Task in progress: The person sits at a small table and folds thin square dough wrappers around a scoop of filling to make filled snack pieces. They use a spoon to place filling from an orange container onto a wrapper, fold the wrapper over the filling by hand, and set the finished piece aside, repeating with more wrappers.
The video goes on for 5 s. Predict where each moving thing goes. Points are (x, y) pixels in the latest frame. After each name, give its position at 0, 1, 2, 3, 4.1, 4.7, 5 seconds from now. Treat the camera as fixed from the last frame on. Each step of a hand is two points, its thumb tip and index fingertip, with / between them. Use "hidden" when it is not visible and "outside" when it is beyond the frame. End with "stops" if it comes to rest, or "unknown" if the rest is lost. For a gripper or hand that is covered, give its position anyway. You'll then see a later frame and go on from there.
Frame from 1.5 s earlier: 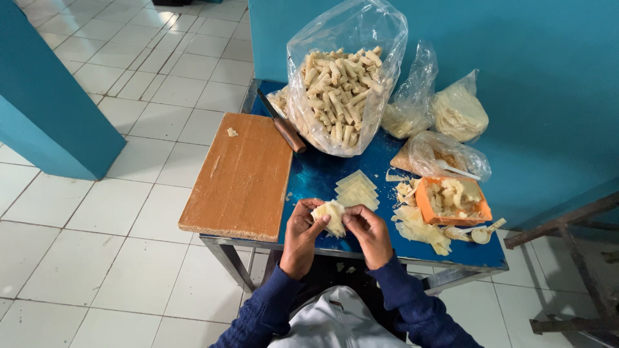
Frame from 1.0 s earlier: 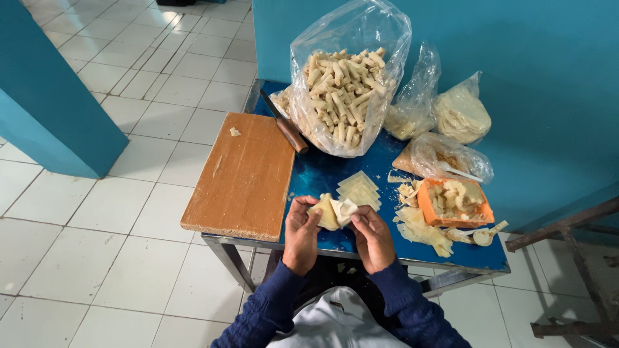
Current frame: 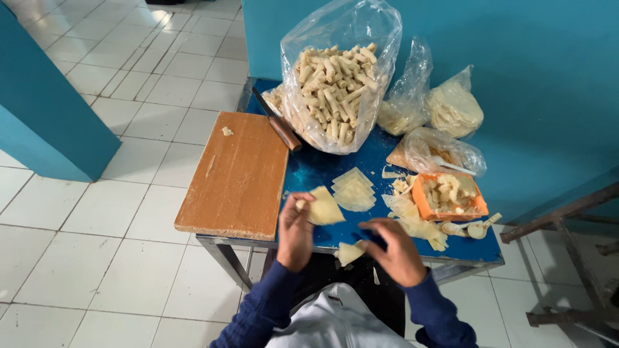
stack of pale dough wrappers: (323, 207) (254, 194) stops
thin dough wrapper: (349, 253) (362, 265) (347, 218) (354, 217) (378, 229) (363, 228) (351, 234)
left hand: (307, 202)/(311, 200) (343, 268)/(353, 260) (340, 235)/(360, 221) (341, 218)/(344, 222) (304, 209)/(306, 180) (365, 244)/(367, 232) (347, 218)/(350, 217)
right hand: (363, 242)/(363, 223) (358, 245)/(359, 241) (349, 230)/(358, 219) (372, 219)/(368, 222) (394, 230)/(386, 218) (375, 237)/(366, 220) (362, 233)/(363, 231)

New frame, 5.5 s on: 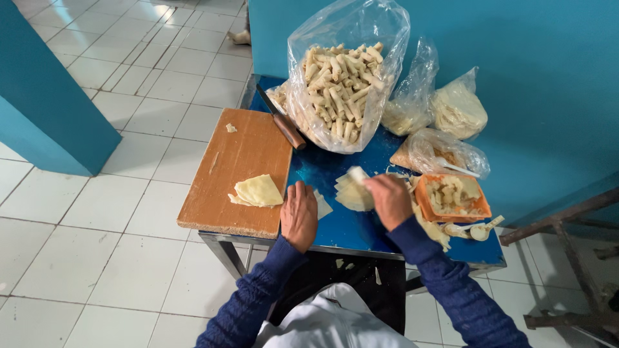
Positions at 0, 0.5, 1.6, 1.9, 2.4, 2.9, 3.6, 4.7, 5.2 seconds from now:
thin dough wrapper: (320, 205) (328, 208) (359, 199) (358, 210) (360, 215) stops
thin dough wrapper: (358, 177) (358, 196) hidden hidden hidden hidden hidden hidden hidden
left hand: (308, 203)/(308, 196) (328, 202)/(320, 190) (343, 194)/(353, 184) (342, 222)/(348, 212) (356, 239)/(352, 213) (358, 242)/(350, 215) (356, 236)/(349, 211) (356, 225)/(346, 208) (360, 225)/(347, 209)
right hand: (371, 184)/(365, 179) (362, 217)/(356, 210) (370, 190)/(367, 188) (369, 213)/(367, 209) (411, 213)/(402, 202) (451, 225)/(455, 214) (411, 218)/(385, 196) (385, 200)/(353, 184) (383, 193)/(352, 174)

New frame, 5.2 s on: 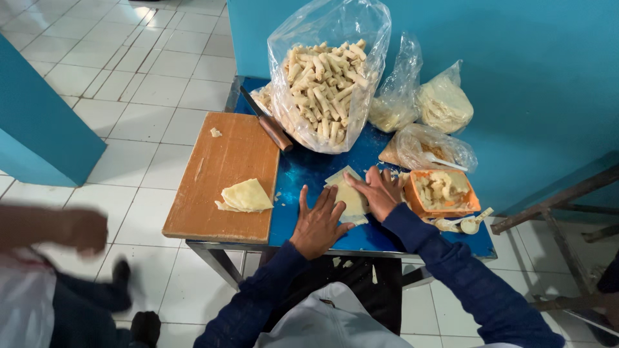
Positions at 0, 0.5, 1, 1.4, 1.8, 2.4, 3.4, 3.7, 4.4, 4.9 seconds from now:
white plastic spoon: (446, 163) (446, 163) (446, 163) (439, 161) (441, 161) (441, 158) (442, 156) (384, 195) (358, 218) (446, 147)
left hand: (352, 223)/(339, 208) (353, 225)/(340, 208) (353, 221)/(339, 206) (345, 215)/(338, 204) (339, 217)/(335, 205) (329, 214)/(321, 200) (329, 210)/(324, 205) (329, 206)/(327, 207) (333, 211)/(333, 198) (338, 208)/(339, 195)
right hand: (374, 190)/(342, 172) (380, 186)/(344, 172) (392, 148)/(381, 142) (444, 153)/(444, 152) (450, 159)/(445, 161) (445, 156)/(443, 152) (454, 161)/(450, 154) (402, 203)/(396, 196) (374, 231)/(367, 220) (459, 148)/(451, 142)

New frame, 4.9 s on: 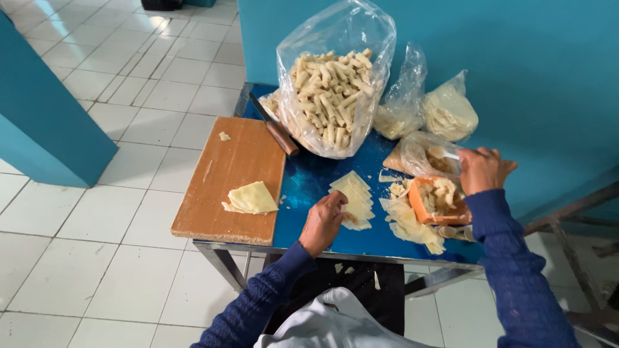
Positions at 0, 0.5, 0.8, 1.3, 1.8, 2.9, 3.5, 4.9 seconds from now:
white plastic spoon: (451, 156) (449, 171) stops
left hand: (342, 214)/(343, 201) (345, 222)/(343, 204) (344, 229)/(346, 208) (347, 231)/(351, 210) (356, 235)/(359, 212) (350, 234)/(350, 214) (348, 215)/(348, 212) (347, 207)/(347, 206)
right hand: (464, 157)/(457, 151) (372, 230)/(379, 220) (373, 227)/(376, 224) (372, 224)/(374, 212) (370, 227)/(375, 206) (360, 222)/(359, 199) (358, 212)/(362, 193) (354, 215)/(358, 209)

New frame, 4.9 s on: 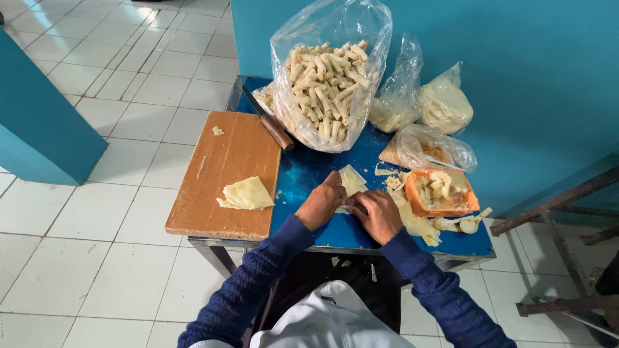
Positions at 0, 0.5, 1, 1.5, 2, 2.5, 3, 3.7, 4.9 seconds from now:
thin dough wrapper: (347, 202) (346, 201) (350, 195) (354, 188) hidden hidden hidden hidden hidden
left hand: (343, 201)/(343, 200) (343, 203)/(345, 195) (343, 199)/(341, 183) (349, 220)/(352, 207) (352, 223)/(359, 208) (331, 206)/(323, 194) (330, 206)/(324, 198) (331, 203)/(326, 199) (331, 204)/(330, 192)
right hand: (350, 208)/(354, 202) (351, 206)/(353, 199) (365, 204)/(354, 193) (357, 190)/(353, 175) (390, 76)/(394, 60) (469, 169)/(462, 165) (465, 156)/(457, 156) (432, 155)/(440, 155) (439, 152)/(436, 155)

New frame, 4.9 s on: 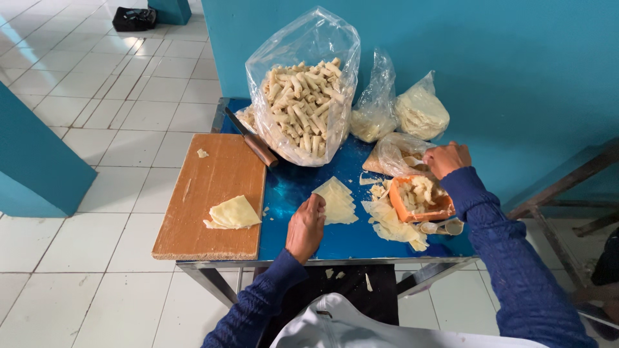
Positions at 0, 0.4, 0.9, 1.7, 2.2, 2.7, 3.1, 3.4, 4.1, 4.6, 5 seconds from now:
white plastic spoon: (420, 160) (425, 162) (382, 184) (355, 206) (431, 157) (440, 168) stops
left hand: (322, 216)/(320, 204) (323, 216)/(320, 201) (323, 215)/(321, 198) (331, 214)/(326, 197) (331, 219)/(331, 206) (325, 216)/(331, 206) (326, 217)/(333, 208) (326, 217)/(333, 209) (326, 208)/(331, 208) (334, 215)/(331, 211) (332, 211)/(331, 205)
right hand: (423, 157)/(421, 160) (423, 156)/(421, 155) (391, 184)/(386, 181) (373, 210)/(365, 207) (424, 165)/(423, 154) (358, 225)/(357, 212) (342, 225)/(346, 212) (356, 214)/(353, 206) (341, 209)/(342, 204) (337, 213)/(339, 208) (336, 209)/(338, 203)

